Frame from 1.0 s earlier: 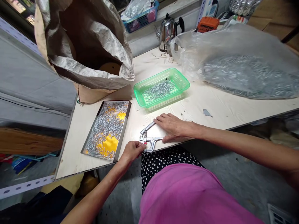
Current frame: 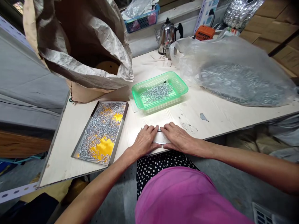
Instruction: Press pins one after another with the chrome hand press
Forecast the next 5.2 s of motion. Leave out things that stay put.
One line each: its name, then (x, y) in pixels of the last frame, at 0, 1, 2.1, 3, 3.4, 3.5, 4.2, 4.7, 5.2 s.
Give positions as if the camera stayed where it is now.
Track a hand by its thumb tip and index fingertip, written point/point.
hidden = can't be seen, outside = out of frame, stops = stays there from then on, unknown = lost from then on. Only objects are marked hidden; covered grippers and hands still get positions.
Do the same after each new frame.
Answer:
chrome hand press: (157, 138) (145, 136) (145, 139) (146, 137) (146, 137) (146, 137) (147, 137) (148, 141) (148, 140)
small metal pin: hidden hidden hidden hidden (139, 144) (140, 145) (141, 146) (142, 151) (142, 150)
left hand: (161, 144)/(159, 129) (169, 150)/(165, 136) (103, 141)/(104, 144) (104, 145)/(107, 146) (140, 142)/(138, 146) (142, 143)/(139, 148) (145, 145)/(140, 150) (146, 149)/(140, 151) (145, 150)/(141, 153)
right hand: (165, 145)/(161, 131) (160, 125)/(158, 122) (142, 102)/(141, 103) (158, 138)/(157, 143) (158, 138)/(156, 142) (158, 138)/(156, 142) (158, 139)/(155, 142) (156, 145)/(151, 132) (160, 145)/(148, 124)

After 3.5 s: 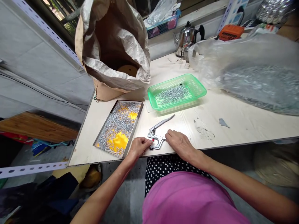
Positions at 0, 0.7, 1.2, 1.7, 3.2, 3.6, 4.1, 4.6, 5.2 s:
small metal pin: (152, 142) (153, 144) (153, 148) stops
left hand: (154, 141)/(151, 145) (157, 143)/(152, 147) (158, 147)/(152, 149) (157, 148)/(152, 150) stops
right hand: (170, 138)/(168, 142) (170, 139)/(168, 141) (168, 145)/(164, 131) (172, 146)/(161, 124) (173, 144)/(166, 125) (171, 138)/(167, 123) (175, 129)/(168, 123) (174, 122)/(172, 123) (175, 126)/(171, 126)

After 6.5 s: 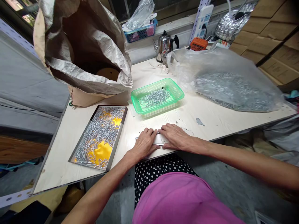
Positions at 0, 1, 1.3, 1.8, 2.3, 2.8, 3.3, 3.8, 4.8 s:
chrome hand press: (157, 139) (145, 140) (144, 142) (142, 138) (142, 147) (143, 142) (146, 140) (146, 141) (146, 144)
left hand: (159, 147)/(158, 133) (168, 151)/(164, 138) (174, 155)/(166, 140) (177, 163)/(167, 145) (90, 156)/(91, 158) (88, 155)/(91, 157) (139, 147)/(137, 151) (144, 149)/(138, 155) (145, 154)/(139, 159)
right hand: (163, 145)/(161, 136) (158, 127)/(157, 125) (150, 127)/(151, 128) (131, 153)/(133, 155) (146, 112)/(143, 108) (155, 145)/(154, 146) (158, 143)/(158, 145) (160, 142)/(158, 145) (158, 147)/(149, 127)

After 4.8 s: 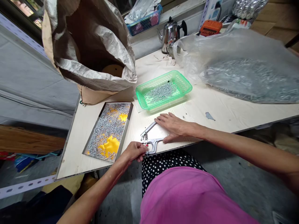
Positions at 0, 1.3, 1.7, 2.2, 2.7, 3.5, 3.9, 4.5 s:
chrome hand press: (152, 138) (161, 133) (160, 128) (148, 135) (149, 130) (147, 136) (145, 130) (145, 130)
small metal pin: hidden hidden hidden hidden hidden hidden (136, 140) (143, 147)
left hand: (152, 148)/(145, 152) (165, 137)/(162, 132) (163, 133)/(160, 126) (177, 150)/(172, 137) (150, 170)/(154, 166) (110, 138)/(111, 141) (137, 141)/(136, 144) (145, 148)/(147, 149)
right hand: (164, 142)/(155, 122) (167, 136)/(166, 130) (165, 133)/(163, 124) (159, 117)/(160, 117) (136, 145)/(138, 145) (156, 137)/(154, 137) (142, 142)/(136, 139) (143, 151)/(137, 146)

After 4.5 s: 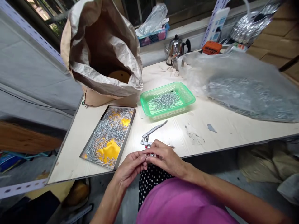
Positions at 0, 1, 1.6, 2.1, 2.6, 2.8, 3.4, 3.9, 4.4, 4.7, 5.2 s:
chrome hand press: (149, 138) (153, 142) (153, 145) (151, 147) (152, 147) (152, 147) (152, 146) (153, 146) (153, 147) (161, 144) (162, 139)
left hand: (149, 157)/(149, 157) (150, 151)/(144, 154) (153, 157)/(145, 161) (151, 157)/(145, 161) (146, 154)/(143, 159) (148, 155)/(145, 161) (150, 156)/(145, 161) (150, 156)/(145, 160) (149, 153)/(148, 152) (161, 151)/(162, 137) (166, 141)/(164, 138)
right hand: (146, 159)/(140, 154) (169, 146)/(165, 148) (164, 154)/(158, 137) (162, 151)/(153, 133) (161, 150)/(153, 136) (162, 151)/(154, 137) (164, 152)/(156, 134) (164, 152)/(160, 134) (164, 149)/(163, 141) (167, 152)/(164, 138) (166, 140)/(167, 136)

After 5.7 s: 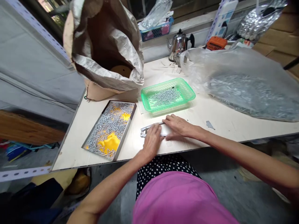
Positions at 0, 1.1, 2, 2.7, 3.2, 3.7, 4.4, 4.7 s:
chrome hand press: (153, 129) (143, 145) (149, 139) (150, 137) (150, 140) (149, 141) (161, 136) (159, 132)
left hand: (164, 136)/(164, 128) (105, 155)/(109, 152) (140, 143)/(139, 146) (145, 144)/(142, 148) (145, 147)/(142, 152) (144, 145)/(143, 145) (163, 142)/(162, 133) (162, 133)/(159, 133)
right hand: (165, 137)/(164, 125) (141, 137)/(139, 138) (158, 142)/(158, 143) (159, 141)/(157, 143) (158, 147)/(154, 127) (158, 145)/(151, 130) (166, 141)/(165, 133) (163, 132)/(164, 131)

